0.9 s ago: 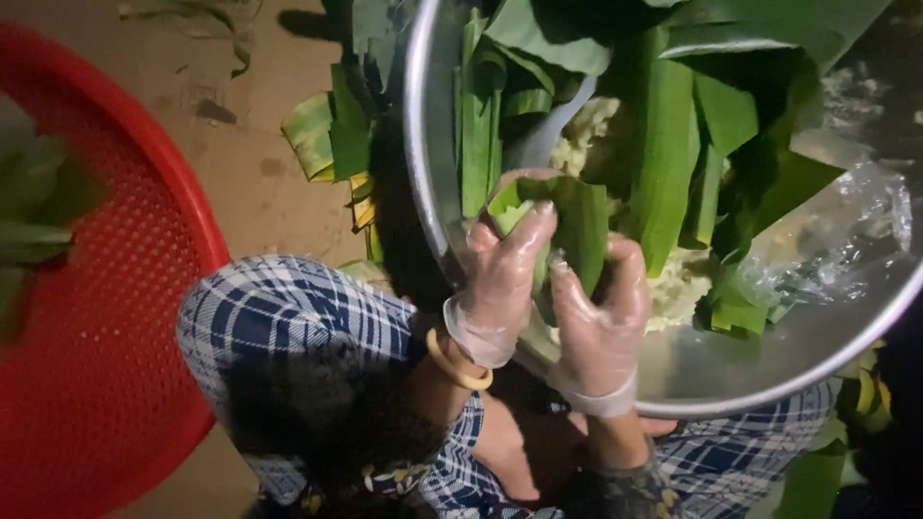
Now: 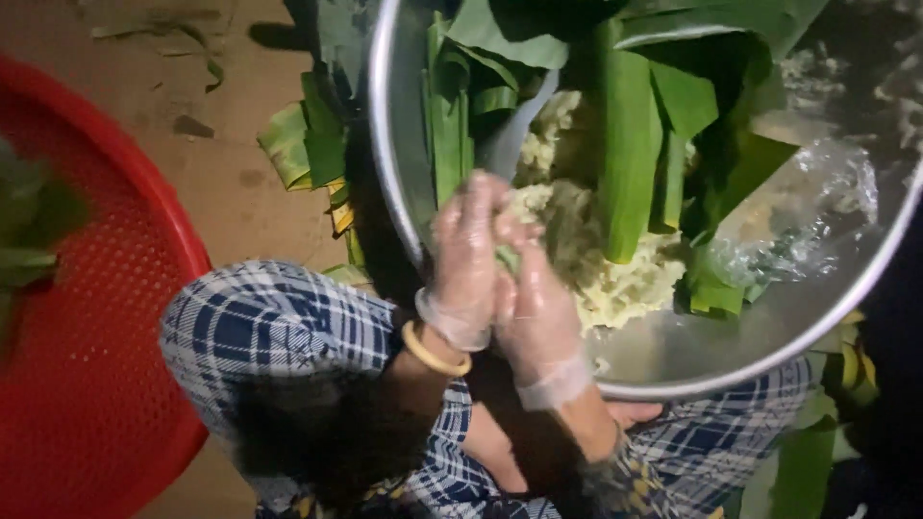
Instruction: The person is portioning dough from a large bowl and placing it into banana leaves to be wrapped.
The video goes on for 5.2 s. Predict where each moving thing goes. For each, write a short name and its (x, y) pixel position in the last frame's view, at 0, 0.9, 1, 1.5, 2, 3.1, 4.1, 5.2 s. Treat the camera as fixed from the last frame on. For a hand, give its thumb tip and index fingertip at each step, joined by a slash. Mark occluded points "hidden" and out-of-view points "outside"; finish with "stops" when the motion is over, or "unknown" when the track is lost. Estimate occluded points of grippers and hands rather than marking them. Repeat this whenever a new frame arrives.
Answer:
folded banana leaf parcel: (505, 257) (80, 326) stops
portion of pale dough: hidden hidden (597, 335) (595, 289) (570, 260) (537, 289) (575, 300) (564, 269)
left hand: (473, 176)/(511, 201) (564, 209)/(580, 195) (551, 213)/(564, 198) (543, 210)/(589, 198) (535, 207)/(550, 205) (532, 233)/(577, 194) (592, 249)/(610, 222) (577, 258)/(583, 223)
right hand: (493, 280)/(505, 247) (606, 361)/(591, 347) (630, 366)/(607, 323) (590, 276)/(590, 248) (543, 293)/(544, 251) (507, 292)/(525, 247) (554, 347)/(591, 264) (583, 294)/(587, 261)

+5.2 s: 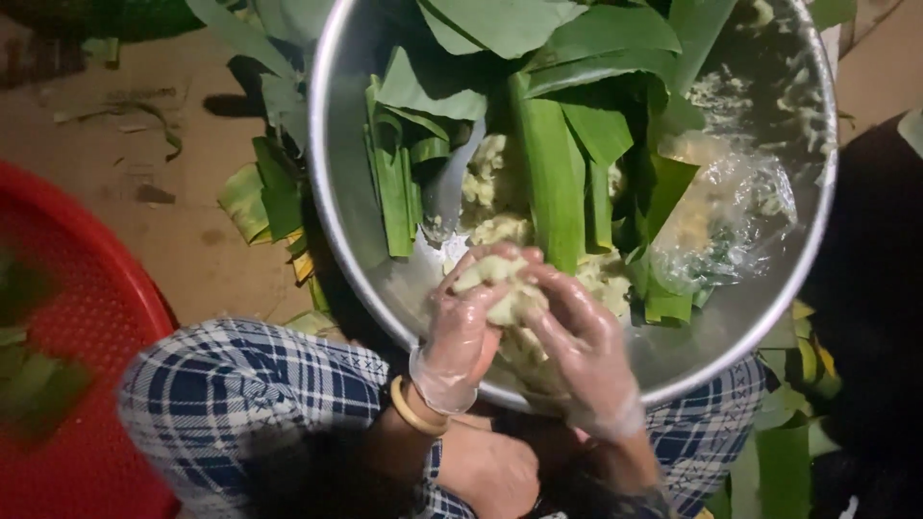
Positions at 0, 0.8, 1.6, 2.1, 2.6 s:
portion of pale dough: (500, 290) (497, 304) (483, 313) (541, 333) (484, 277)
left hand: (510, 278)/(514, 245) (504, 289)/(518, 245) (483, 253)/(514, 221) (538, 354)/(563, 281) (500, 262)/(495, 228)
right hand: (520, 311)/(520, 280) (520, 347)/(551, 284) (473, 330)/(473, 295) (622, 280)/(667, 213) (728, 200)/(714, 195)

